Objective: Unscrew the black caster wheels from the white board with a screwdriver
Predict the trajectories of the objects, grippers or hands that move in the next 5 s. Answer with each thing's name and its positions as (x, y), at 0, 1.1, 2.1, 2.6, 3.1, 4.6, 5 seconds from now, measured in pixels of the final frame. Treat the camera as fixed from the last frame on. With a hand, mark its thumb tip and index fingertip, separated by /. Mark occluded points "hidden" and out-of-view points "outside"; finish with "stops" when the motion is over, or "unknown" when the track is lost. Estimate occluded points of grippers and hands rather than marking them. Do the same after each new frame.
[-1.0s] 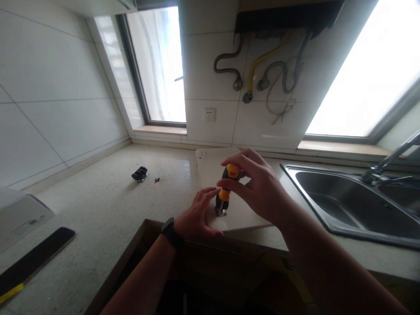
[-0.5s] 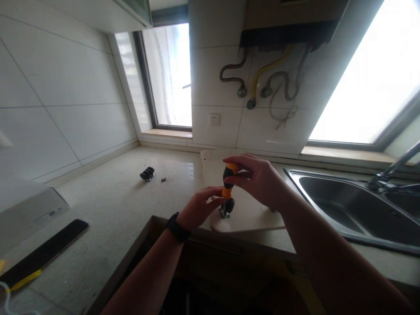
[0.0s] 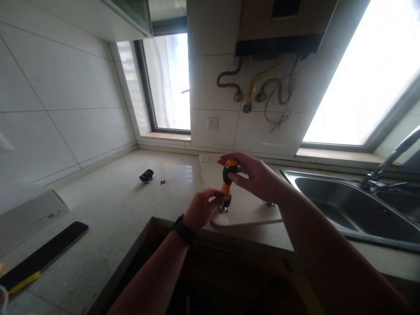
left hand: (228, 199)/(230, 196) (230, 198)/(227, 195) (234, 198)/(222, 199) (229, 200)/(231, 197) (231, 200)/(224, 199) (234, 198)/(219, 197) (228, 197)/(231, 194)
right hand: (227, 177)/(220, 160) (236, 178)/(222, 163) (220, 175)/(224, 156) (226, 174)/(221, 158) (224, 174)/(225, 156) (219, 175)/(223, 157) (232, 175)/(225, 154)

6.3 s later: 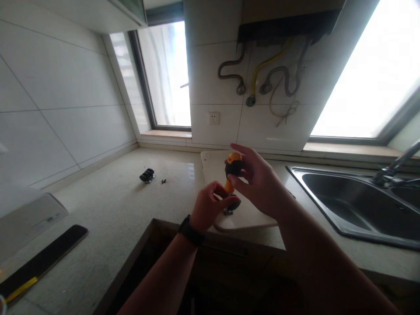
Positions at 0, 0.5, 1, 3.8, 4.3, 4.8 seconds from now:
orange and black screwdriver: (230, 183) (233, 183) (238, 181) (288, 205) (278, 197) (274, 199)
left hand: (239, 199)/(226, 196) (232, 197)/(236, 197) (236, 198)/(236, 196) (168, 185)/(171, 184) (213, 217)/(218, 202) (220, 228)/(223, 215)
right hand: (229, 178)/(229, 145) (237, 179)/(232, 149) (236, 172)/(236, 148) (304, 188)/(318, 179) (285, 187)/(314, 177) (282, 188)/(306, 175)

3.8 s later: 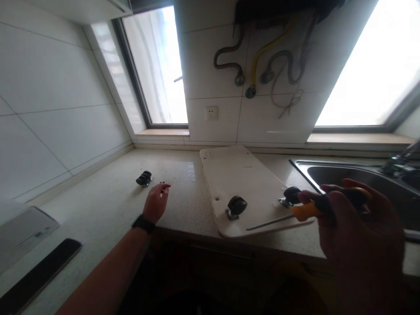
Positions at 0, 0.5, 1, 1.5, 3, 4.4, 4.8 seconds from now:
orange and black screwdriver: (307, 211) (296, 203) (293, 207) (269, 203) (254, 207) (246, 191) (242, 186)
left hand: (167, 189)/(170, 187) (218, 225)/(222, 206) (227, 237)/(229, 221) (226, 238)/(227, 222) (225, 243)/(227, 226) (248, 207)/(251, 209) (246, 203)/(240, 204)
right hand: (327, 190)/(344, 180) (305, 191)/(342, 178) (303, 194)/(334, 177) (270, 192)/(291, 172) (267, 207)/(256, 179) (238, 184)/(240, 160) (240, 175)/(242, 157)

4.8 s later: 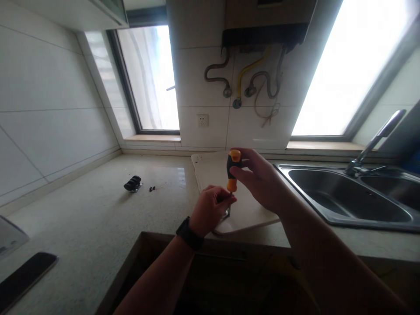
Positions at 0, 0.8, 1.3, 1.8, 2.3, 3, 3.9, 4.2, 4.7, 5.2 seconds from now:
left hand: (236, 199)/(231, 201) (236, 198)/(239, 200) (239, 198)/(231, 202) (241, 197)/(236, 192) (241, 197)/(241, 197) (247, 199)/(229, 200) (242, 196)/(239, 202) (244, 196)/(233, 198) (243, 196)/(237, 190) (244, 197)/(232, 200)
right hand: (230, 169)/(231, 155) (235, 171)/(229, 158) (236, 175)/(232, 154) (233, 173)/(235, 152) (239, 169)/(230, 151) (226, 173)/(227, 153) (229, 171)/(232, 152) (232, 166)/(231, 149) (236, 172)/(231, 148) (226, 168)/(230, 147)

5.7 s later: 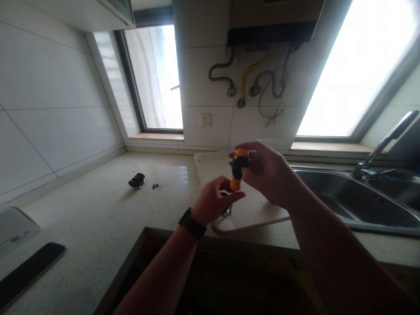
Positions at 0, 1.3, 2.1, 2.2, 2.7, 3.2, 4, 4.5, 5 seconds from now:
orange and black screwdriver: (236, 180) (240, 185) (239, 182) (245, 180) (279, 189) (276, 205) (286, 212) (283, 215) (282, 214)
small dark screw: hidden hidden hidden hidden (221, 223) (225, 232) (149, 187) (152, 187) hidden
left hand: (244, 194)/(235, 192) (245, 200)/(232, 202) (232, 198)/(239, 194) (228, 198)/(237, 194) (214, 221)/(220, 221) (225, 233)/(228, 243) (150, 186)/(149, 188) (154, 188)/(152, 189) (181, 187)/(182, 190)
right hand: (238, 173)/(236, 151) (233, 176)/(233, 152) (243, 178)/(240, 150) (250, 176)/(250, 147) (299, 179)/(311, 162) (297, 197)/(301, 182) (303, 207)/(311, 196) (297, 206)/(307, 198) (299, 208)/(311, 200)

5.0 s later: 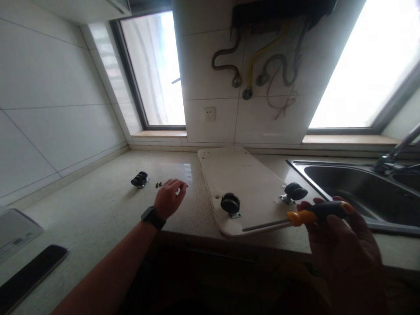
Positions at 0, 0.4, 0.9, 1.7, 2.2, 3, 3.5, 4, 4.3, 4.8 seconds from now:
orange and black screwdriver: (302, 217) (302, 220) (279, 206) (232, 177) stops
black caster wheel: (230, 204) (231, 204) (236, 202) (240, 205) stops
left hand: (184, 186)/(186, 190) (211, 212)/(224, 208) (214, 220)/(230, 197) (219, 218)/(231, 200) (220, 219)/(232, 202) (227, 202)/(237, 196) (231, 198)/(236, 194) (232, 190)/(238, 189) (234, 191)/(237, 191) (235, 191)/(232, 191)

